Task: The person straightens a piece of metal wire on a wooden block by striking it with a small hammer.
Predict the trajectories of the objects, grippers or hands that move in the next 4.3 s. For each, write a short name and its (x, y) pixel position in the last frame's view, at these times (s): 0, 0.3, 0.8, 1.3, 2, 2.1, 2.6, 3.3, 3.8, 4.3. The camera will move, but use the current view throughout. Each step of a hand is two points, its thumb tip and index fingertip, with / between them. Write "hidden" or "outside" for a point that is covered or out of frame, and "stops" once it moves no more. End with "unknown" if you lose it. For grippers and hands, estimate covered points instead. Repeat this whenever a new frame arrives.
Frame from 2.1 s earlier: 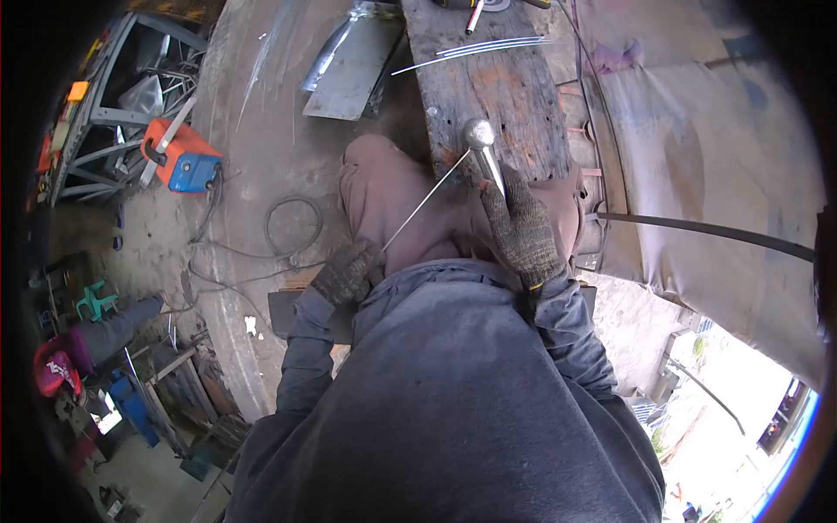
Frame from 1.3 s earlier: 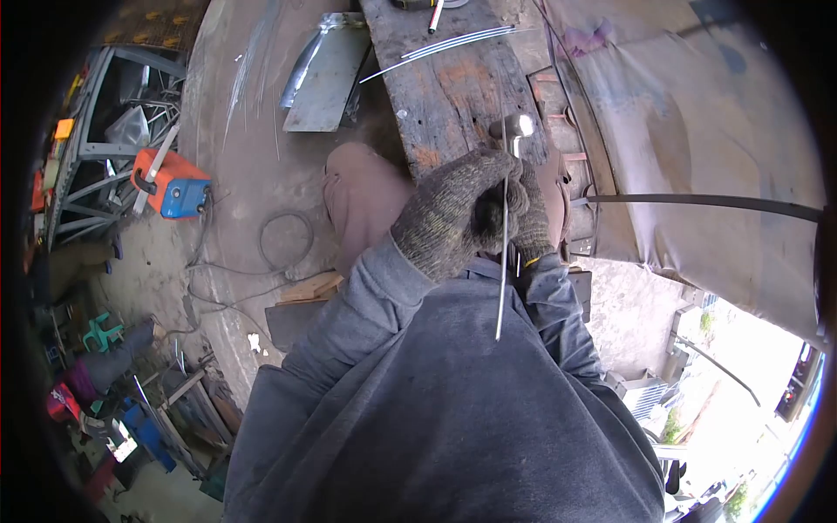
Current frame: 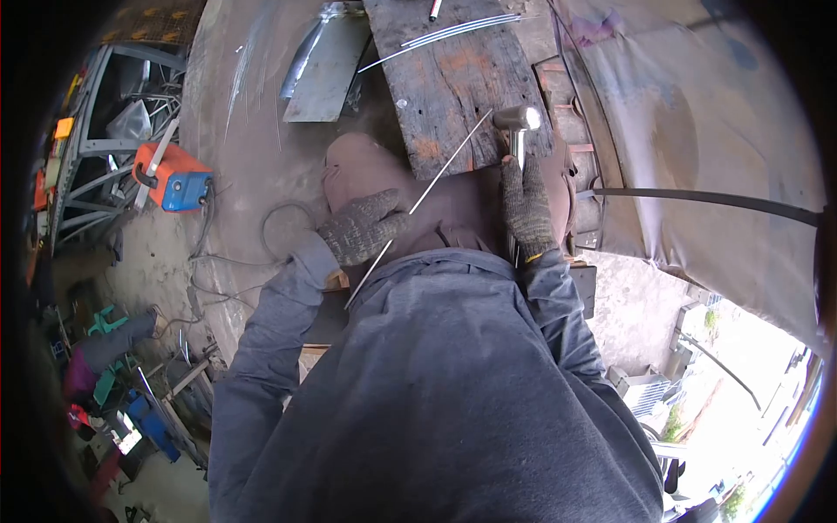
small steel hammer: (518, 137) (517, 138) (504, 140) (478, 129) (476, 139) (472, 139) (493, 130) (465, 133) (512, 137) (486, 137)
piece of metal wire: (416, 207) (418, 201) (415, 189) stops
left hand: (405, 227)/(410, 220) (377, 252)/(374, 237) (379, 244)/(375, 231) (380, 247)/(376, 231) (384, 250)/(378, 237) (386, 249)/(379, 236) (388, 252)/(380, 238) stops
right hand: (507, 171)/(509, 160) (507, 171)/(509, 160) (501, 174)/(501, 177) (481, 174)/(488, 155) (476, 182)/(480, 163) (477, 182)/(482, 162) (491, 173)/(492, 160) (471, 176)/(473, 163) (510, 164)/(511, 164) (487, 183)/(491, 165)

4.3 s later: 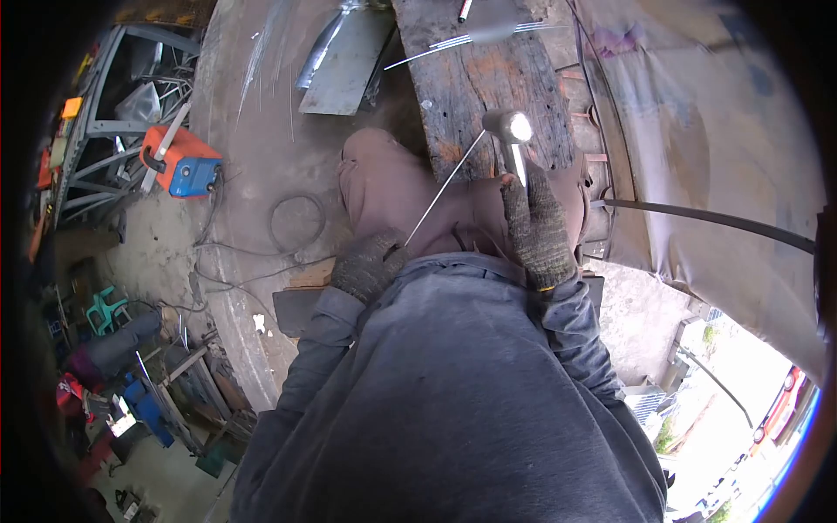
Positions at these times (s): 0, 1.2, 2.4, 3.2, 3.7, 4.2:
small steel hammer: (513, 146) (546, 149) (545, 150) (530, 148) (509, 154) (502, 159)
piece of metal wire: (438, 195) (516, 186) (475, 192) (435, 200) stops
left hand: (406, 254)/(400, 243) (500, 126)/(518, 131) (479, 156)/(493, 162) (391, 256)/(391, 244) stops
right hand: (511, 193)/(516, 174) (536, 181)/(538, 173) (536, 179)/(537, 173) (524, 184)/(527, 178) (502, 203)/(507, 183) (507, 198)/(506, 187)

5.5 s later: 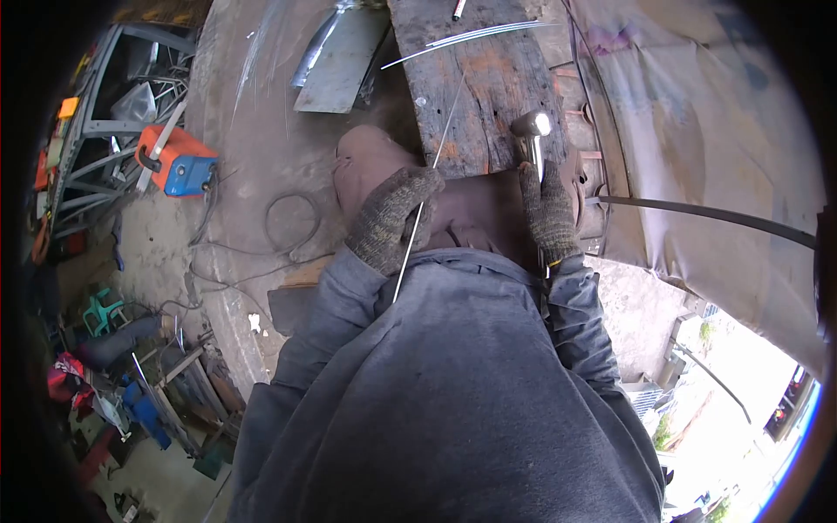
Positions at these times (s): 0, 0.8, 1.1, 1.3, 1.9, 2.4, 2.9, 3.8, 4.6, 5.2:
small steel hammer: (534, 143) (541, 142) (545, 140) (542, 143) (537, 145) (535, 144) (524, 142) (512, 131) (524, 144) (510, 142)
piece of metal wire: (428, 186) (530, 139) (537, 139) (530, 148) (432, 186) (437, 185) (435, 188) (436, 188) (434, 189) (430, 192)
left hand: (433, 202)/(432, 191) (510, 89)/(523, 99) (508, 89)/(522, 97) (503, 90)/(517, 98) (393, 236)/(395, 234) (397, 239)/(394, 230) (398, 241)/(391, 234) (395, 241)/(390, 233) (390, 244)/(388, 236) (384, 251)/(383, 242)
right hand: (527, 172)/(535, 170) (529, 173)/(536, 168) (527, 176)/(534, 166) (528, 175)/(534, 166) (526, 174)/(529, 168) (525, 177)/(526, 170) (512, 181)/(517, 167) (502, 173)/(506, 164) (517, 182)/(526, 172) (503, 181)/(506, 174)

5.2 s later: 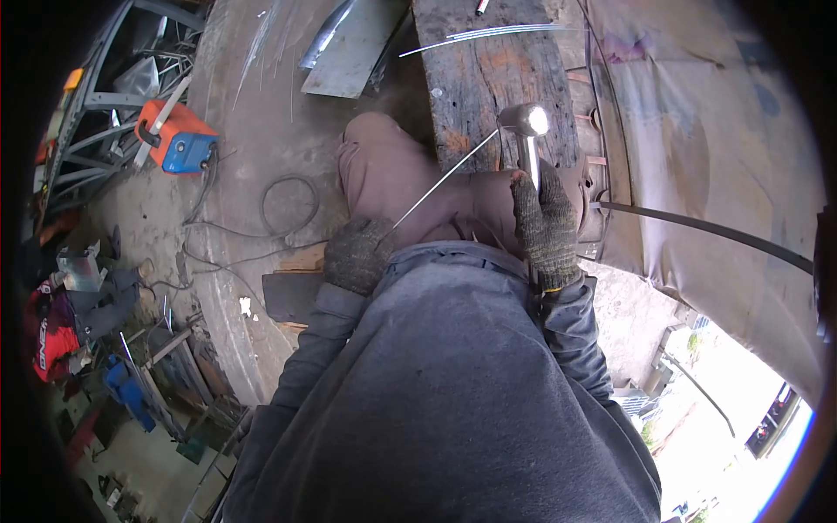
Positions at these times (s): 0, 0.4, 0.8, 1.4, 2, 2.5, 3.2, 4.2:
small steel hammer: (527, 141) (507, 148) (544, 155) (504, 146) (527, 159) (525, 161) (519, 146) (526, 148)
right hand: (517, 179)/(520, 173) (510, 189)/(511, 178) (530, 185)/(533, 188) (499, 190)/(505, 179) (518, 195)/(524, 189) (517, 196)/(523, 187) (513, 187)/(516, 177) (517, 183)/(526, 176)

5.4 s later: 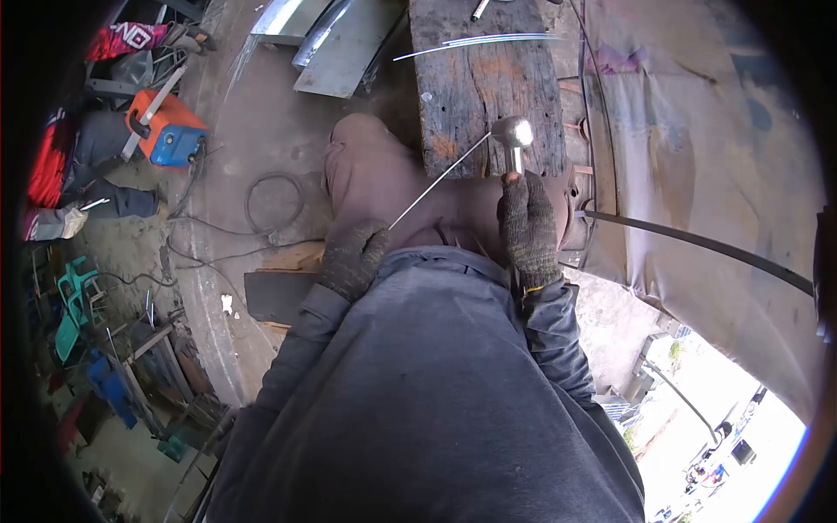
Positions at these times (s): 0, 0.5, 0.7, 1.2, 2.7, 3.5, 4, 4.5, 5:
small steel hammer: (514, 150) (496, 152) (517, 152) (515, 150) (488, 138) (490, 143) (487, 149) (521, 153) (521, 153)
piece of metal wire: (433, 187) (430, 189) (424, 188) (424, 189) (419, 188) (419, 190) (420, 190) (417, 165) (519, 189)
left hand: (384, 236)/(382, 228) (383, 240)/(381, 230) (380, 242)/(376, 230) (380, 244)/(376, 233) (372, 238)/(373, 230) (373, 242)/(374, 230) (373, 238)/(374, 231) (406, 185)/(416, 180) (505, 130)/(528, 132)
right hand: (508, 187)/(504, 193) (491, 210)/(490, 183) (505, 197)/(506, 180) (511, 183)/(504, 187) (486, 194)/(486, 170) (494, 197)/(491, 172) (488, 199)/(487, 180) (516, 183)/(509, 182) (515, 187)/(513, 181)

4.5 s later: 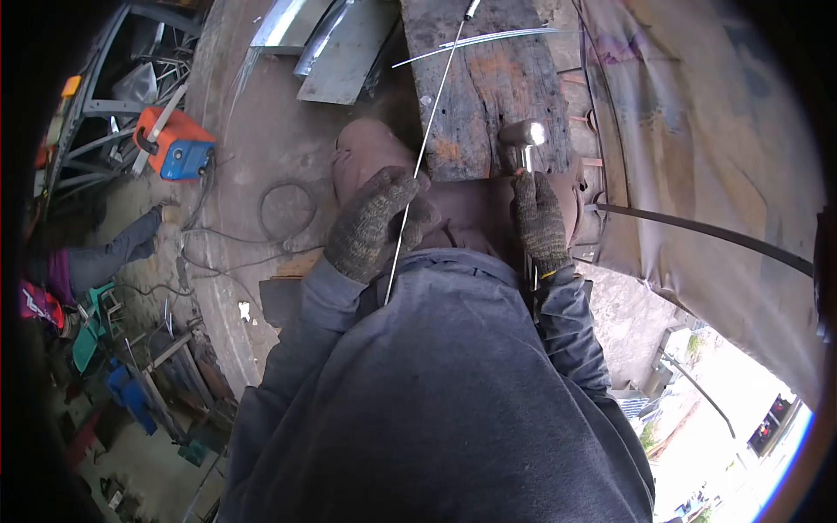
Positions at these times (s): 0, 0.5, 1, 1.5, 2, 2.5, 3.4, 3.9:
piece of metal wire: (417, 170) (519, 189) (552, 136) (476, 194) (441, 22) (465, 91) (541, 189) (532, 113)
left hand: (407, 190)/(418, 185) (500, 131)/(525, 131) (502, 93)/(529, 96) (472, 156)/(479, 136) (468, 88)/(471, 77) (437, 199)/(449, 180) (522, 198)/(523, 145) (556, 193)/(501, 92)

